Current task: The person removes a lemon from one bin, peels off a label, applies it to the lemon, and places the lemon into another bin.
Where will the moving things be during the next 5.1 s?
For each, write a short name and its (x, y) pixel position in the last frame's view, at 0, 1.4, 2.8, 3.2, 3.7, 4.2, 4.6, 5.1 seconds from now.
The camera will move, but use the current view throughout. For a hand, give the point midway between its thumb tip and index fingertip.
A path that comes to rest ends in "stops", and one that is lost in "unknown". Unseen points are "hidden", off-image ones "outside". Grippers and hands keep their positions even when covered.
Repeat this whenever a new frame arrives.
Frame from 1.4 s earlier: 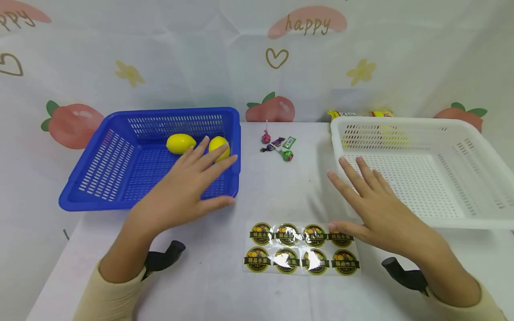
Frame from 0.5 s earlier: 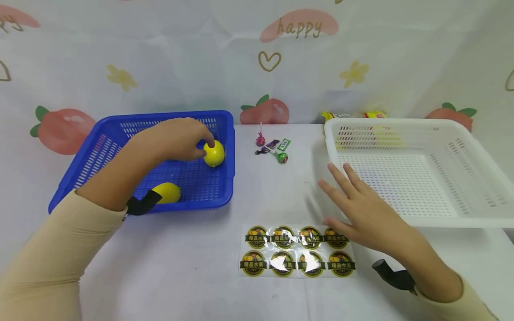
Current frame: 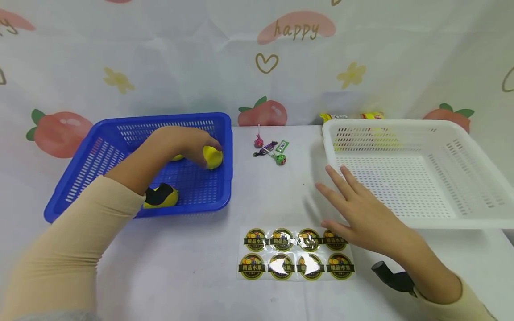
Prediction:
yellow lemon: (211, 156) (206, 173) (210, 163) (231, 162) (275, 196) stops
left hand: (209, 161) (214, 173) (218, 164) (239, 165) (285, 195) (280, 190) (280, 196) (279, 200)

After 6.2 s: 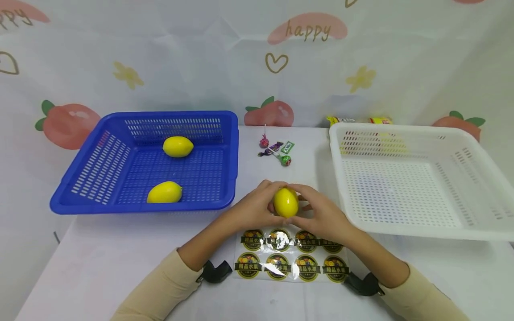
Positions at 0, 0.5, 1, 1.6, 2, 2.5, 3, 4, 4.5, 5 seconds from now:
round black and gold sticker: (252, 239) (252, 239) (252, 239) (252, 239) (252, 239) (254, 241) (270, 228) (290, 198) stops
left hand: (287, 204) (273, 217) (255, 243) (254, 244) (253, 240) (252, 235) (266, 228) (285, 194) (287, 192) (285, 189)

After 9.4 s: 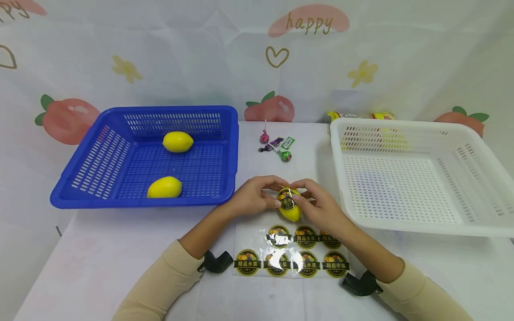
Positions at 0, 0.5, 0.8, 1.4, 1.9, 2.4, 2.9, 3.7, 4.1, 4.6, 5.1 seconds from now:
yellow lemon: (290, 204) (290, 204) (290, 204) (289, 204) (287, 203) (287, 203) (291, 200) (293, 209) (300, 213) (355, 155) (356, 153)
round black and gold sticker: (288, 199) (286, 199) (286, 199) (284, 201) (280, 203) (281, 201) (290, 192) (292, 205) (299, 206) (358, 149) (353, 148)
left hand: (283, 197) (283, 196) (283, 197) (286, 199) (286, 197) (269, 180) (252, 176) unknown
right hand: (290, 193) (292, 191) (291, 192) (290, 192) (288, 198) (289, 195) (292, 189) (284, 208) (294, 210) (350, 155) (349, 152)

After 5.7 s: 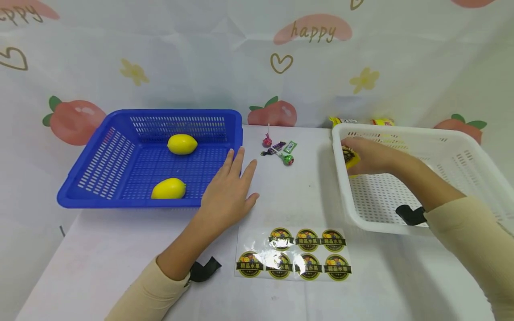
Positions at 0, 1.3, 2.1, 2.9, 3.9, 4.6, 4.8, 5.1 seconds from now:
yellow lemon: (169, 189) (169, 189) (171, 187) (180, 170) (266, 189) (279, 200) stops
right hand: (340, 162) (332, 215) (332, 215) (332, 216) (332, 216) (325, 215) (311, 230) (298, 244)

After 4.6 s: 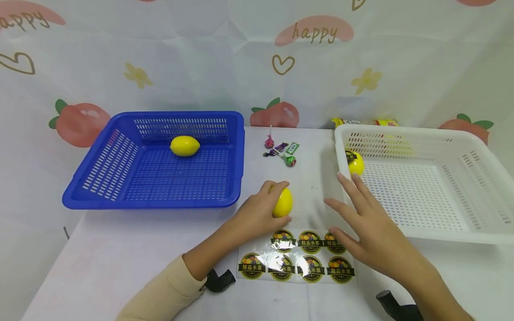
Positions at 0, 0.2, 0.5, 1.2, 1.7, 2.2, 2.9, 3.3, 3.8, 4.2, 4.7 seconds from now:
round black and gold sticker: (283, 241) (283, 241) (283, 241) (283, 241) (283, 241) (283, 241) (283, 241) (287, 238) (292, 210) (289, 195) (283, 195)
left hand: (289, 201) (288, 201) (286, 200) (276, 219) (277, 247) (279, 247) (280, 242) (280, 239) (283, 211) (282, 193) (275, 190)
right hand: (326, 216) (312, 231) (300, 245) (293, 248) (293, 249) (293, 249) (293, 249) (293, 249) (293, 239) (288, 207) (279, 203)

